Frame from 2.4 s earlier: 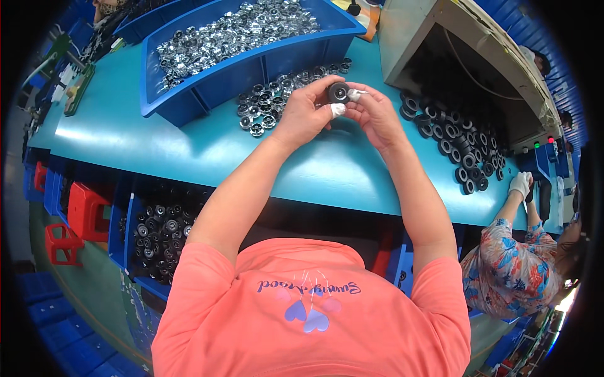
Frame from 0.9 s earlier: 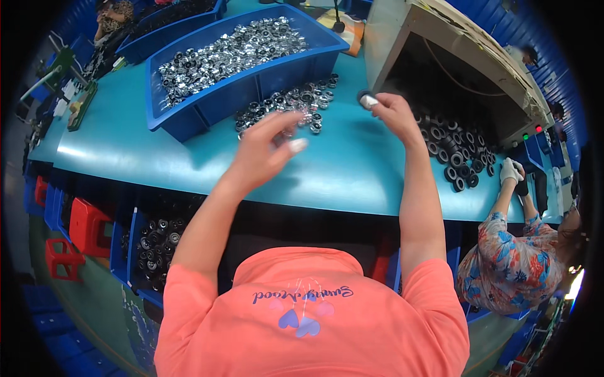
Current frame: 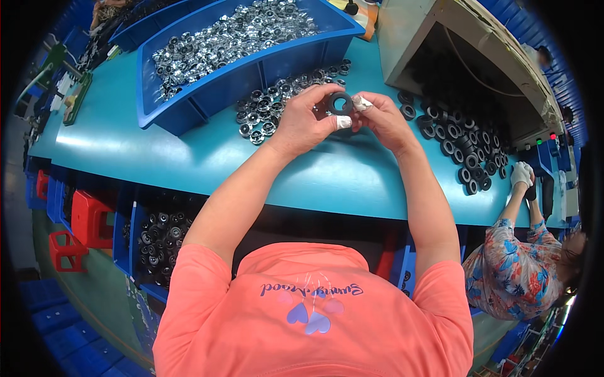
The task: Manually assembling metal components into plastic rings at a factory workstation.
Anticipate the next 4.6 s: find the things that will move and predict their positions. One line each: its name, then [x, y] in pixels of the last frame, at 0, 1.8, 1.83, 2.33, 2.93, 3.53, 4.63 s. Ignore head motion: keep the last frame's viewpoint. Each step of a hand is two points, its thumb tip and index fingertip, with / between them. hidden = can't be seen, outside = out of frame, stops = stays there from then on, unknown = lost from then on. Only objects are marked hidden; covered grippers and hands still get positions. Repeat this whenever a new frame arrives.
black rubber ring: [341, 104] [301, 79] [301, 81] [314, 88] [323, 94] [332, 99] [321, 102]
chrome wheel hub: hidden [332, 115] [335, 110] [352, 96] [345, 99] [342, 104] [325, 105]
left hand: [345, 122]/[341, 94] [281, 71]/[315, 72] [280, 71]/[313, 71] [295, 77]/[325, 80] [309, 87]/[331, 86] [336, 109]/[344, 91] [328, 99]/[335, 92]
right hand: [355, 100]/[348, 110] [332, 124]/[333, 107] [333, 122]/[334, 104] [347, 110]/[350, 86] [340, 112]/[348, 92] [341, 113]/[349, 100] [335, 118]/[329, 102]

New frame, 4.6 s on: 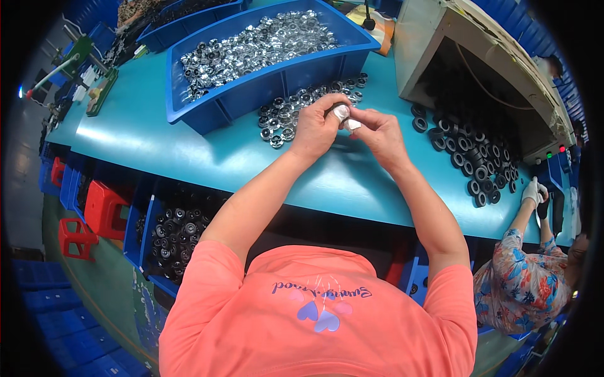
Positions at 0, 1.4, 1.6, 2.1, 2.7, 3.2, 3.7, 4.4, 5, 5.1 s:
black rubber ring: [338, 110] [350, 112] [350, 114] [176, 209] hidden hidden hidden hidden hidden hidden
chrome wheel hub: [342, 113] [351, 112] [350, 114] [176, 209] hidden hidden hidden hidden hidden hidden
black rubber ring: [418, 110] [419, 103] [411, 109] [395, 101] [355, 112] [347, 109] [345, 107] [345, 103] [341, 107] [340, 106]
chrome wheel hub: hidden hidden hidden hidden hidden hidden [371, 99] [372, 98] [353, 110] [352, 109]
left hand: [344, 108]/[351, 101] [364, 132]/[359, 104] [361, 133]/[360, 108] [184, 220]/[176, 198] [347, 98]/[361, 94] [334, 97]/[356, 95] [332, 96]/[351, 93] [336, 102]/[353, 93] [347, 116]/[350, 98] [347, 116]/[347, 98]
right hand: [350, 126]/[345, 110] [410, 100]/[414, 89] [407, 112]/[412, 99] [389, 108]/[396, 81] [357, 123]/[362, 86] [360, 119]/[352, 100] [369, 104]/[371, 92] [376, 107]/[373, 90] [355, 121]/[355, 104] [355, 120]/[355, 105]

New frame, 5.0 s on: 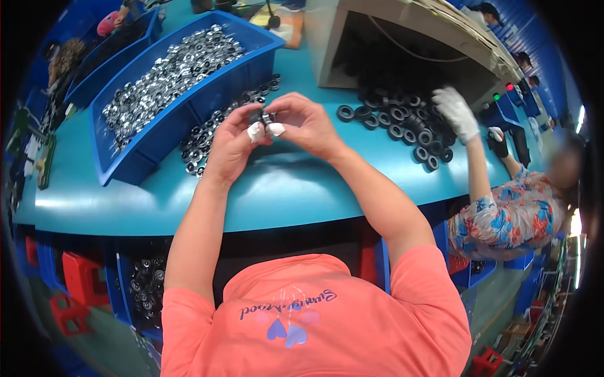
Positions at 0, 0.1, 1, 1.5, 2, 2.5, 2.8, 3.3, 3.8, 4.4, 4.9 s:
black rubber ring: [256, 119] [255, 118] [262, 123] [260, 114] [259, 117] [260, 116] [258, 117] [259, 122] [262, 119] [264, 116] [271, 124]
left hand: [261, 127]/[262, 107] [261, 127]/[259, 107] [279, 135]/[261, 116] [266, 126]/[263, 102] [267, 123]/[271, 106] [265, 121]/[271, 105] [263, 122]/[266, 107] [263, 122]/[267, 112] [262, 122]/[267, 109] [272, 129]/[266, 102] [277, 137]/[276, 111]

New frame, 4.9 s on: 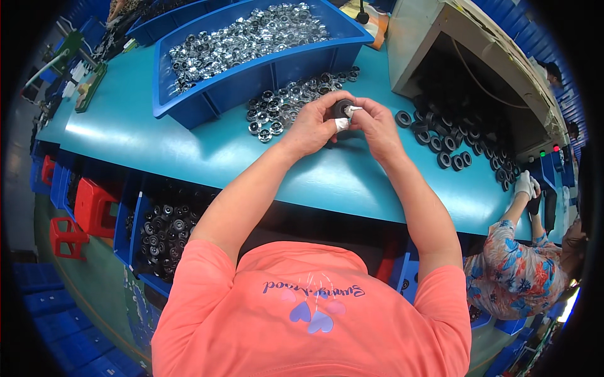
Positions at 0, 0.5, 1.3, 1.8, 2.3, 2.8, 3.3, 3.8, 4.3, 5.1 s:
black rubber ring: [344, 110] [347, 107] [340, 104] [334, 95] [309, 94] hidden hidden hidden hidden hidden
chrome wheel hub: [347, 110] [349, 107] [340, 104] [335, 96] [310, 94] hidden hidden hidden hidden hidden
black rubber ring: [404, 119] [404, 119] [400, 117] [374, 100] [364, 107] [353, 119] [329, 132] [314, 114] [318, 112] [318, 118]
left hand: [347, 124]/[352, 100] [348, 122]/[354, 96] [351, 122]/[342, 97] [321, 86]/[344, 99] [285, 84]/[322, 97] [156, 222]/[159, 220] [307, 146]/[307, 123] [321, 119]/[325, 100] [294, 99]/[324, 106] [308, 110]/[326, 103]
right hand: [352, 112]/[343, 105] [358, 105]/[346, 103] [392, 118]/[394, 103] [386, 96]/[369, 88] [374, 98]/[350, 89] [358, 120]/[345, 89] [331, 141]/[337, 87] [351, 114]/[342, 94] [346, 113]/[349, 97] [337, 126]/[338, 103]

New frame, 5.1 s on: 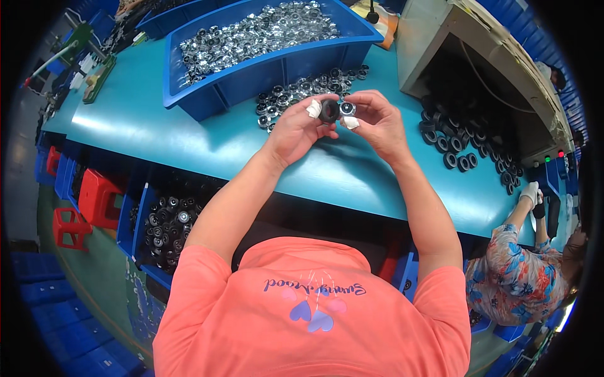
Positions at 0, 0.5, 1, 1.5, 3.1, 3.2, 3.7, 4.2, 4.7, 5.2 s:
black rubber ring: [328, 111] [329, 111] [328, 112] [330, 115] [327, 115] [327, 114] [338, 119] [335, 113] [335, 119] [177, 197]
chrome wheel hub: [347, 108] [348, 110] [343, 111] [339, 114] [330, 119] [331, 117] [340, 120] [336, 113] [336, 118] [177, 197]
left hand: [317, 104]/[335, 99] [318, 105]/[335, 99] [318, 106]/[335, 99] [326, 108]/[339, 101] [331, 116]/[337, 104] [331, 117]/[336, 101] [340, 133]/[343, 103] [339, 130]/[340, 101] [344, 134]/[341, 108] [184, 206]/[173, 189]
right hand: [346, 122]/[348, 99] [344, 123]/[346, 102] [340, 124]/[345, 104] [338, 125]/[344, 108] [341, 124]/[335, 109] [341, 122]/[335, 108] [342, 121]/[339, 113] [349, 111]/[339, 106] [350, 112]/[339, 107] [399, 111]/[397, 104]

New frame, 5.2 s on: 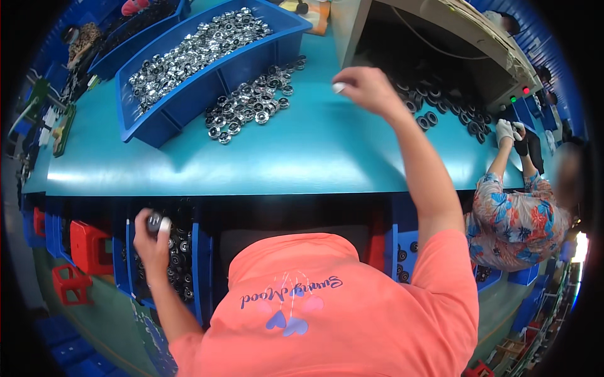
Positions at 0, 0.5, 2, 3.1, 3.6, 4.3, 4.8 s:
black rubber ring: hidden [373, 70] [273, 94] [269, 92] [270, 94] [268, 94] [264, 95]
chrome wheel hub: hidden hidden [296, 83] [279, 90] [279, 83] [275, 95] [265, 97]
left hand: [164, 230]/[149, 217] [208, 183]/[206, 167] [255, 89]/[266, 82] [255, 90]/[266, 83] [254, 89]/[272, 83] [270, 90]/[280, 84] [267, 95]/[271, 86]
right hand: [339, 89]/[338, 82] [365, 77]/[371, 63] [296, 92]/[293, 78] [282, 102]/[280, 83] [279, 95]/[278, 74] [278, 104]/[271, 89] [282, 105]/[273, 95]

